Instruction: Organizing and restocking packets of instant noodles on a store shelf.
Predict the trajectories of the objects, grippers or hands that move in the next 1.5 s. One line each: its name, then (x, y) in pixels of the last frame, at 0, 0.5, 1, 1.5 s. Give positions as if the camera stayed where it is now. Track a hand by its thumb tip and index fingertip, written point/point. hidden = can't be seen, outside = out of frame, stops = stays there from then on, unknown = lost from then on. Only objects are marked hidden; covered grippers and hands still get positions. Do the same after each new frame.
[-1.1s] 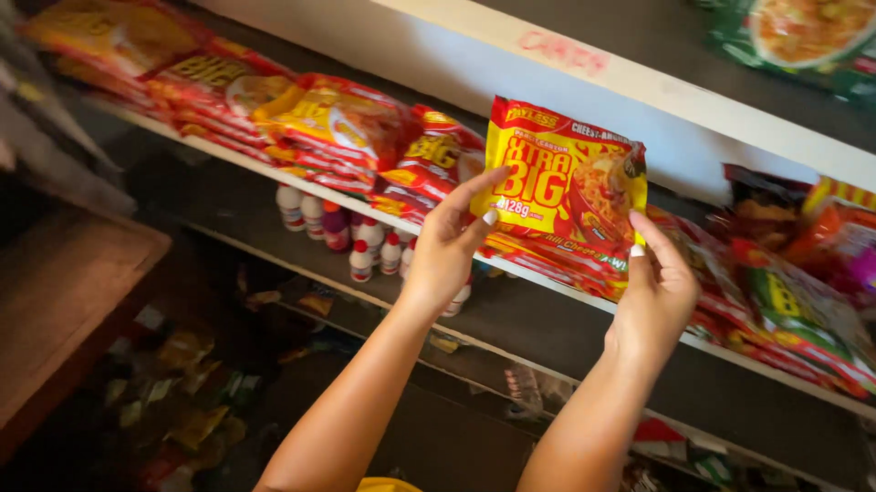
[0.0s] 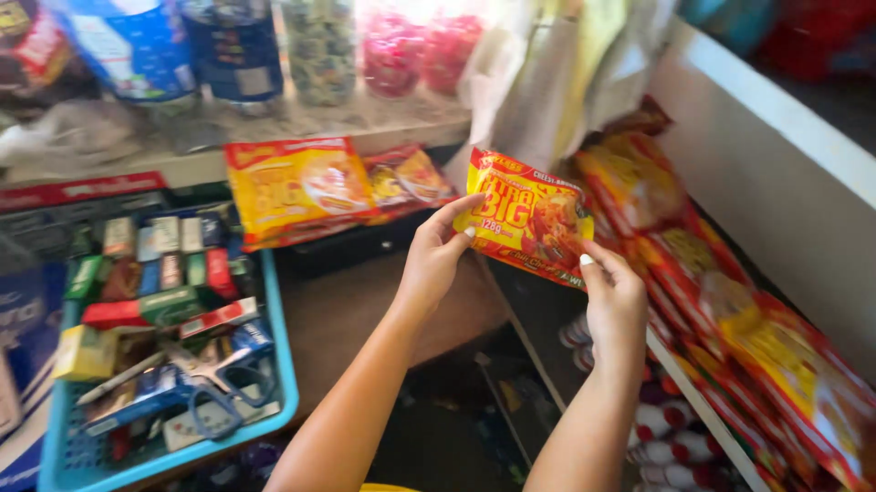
yellow and red Xtra Big noodle packet: (530, 219) (423, 197) (412, 156) (410, 179)
left hand: (478, 233)/(486, 197) (379, 218)/(382, 186) (391, 186)/(374, 156) (399, 189)/(374, 158)
right hand: (586, 260)/(588, 242) (475, 221)/(472, 212) (453, 178)/(461, 162) (441, 189)/(447, 170)

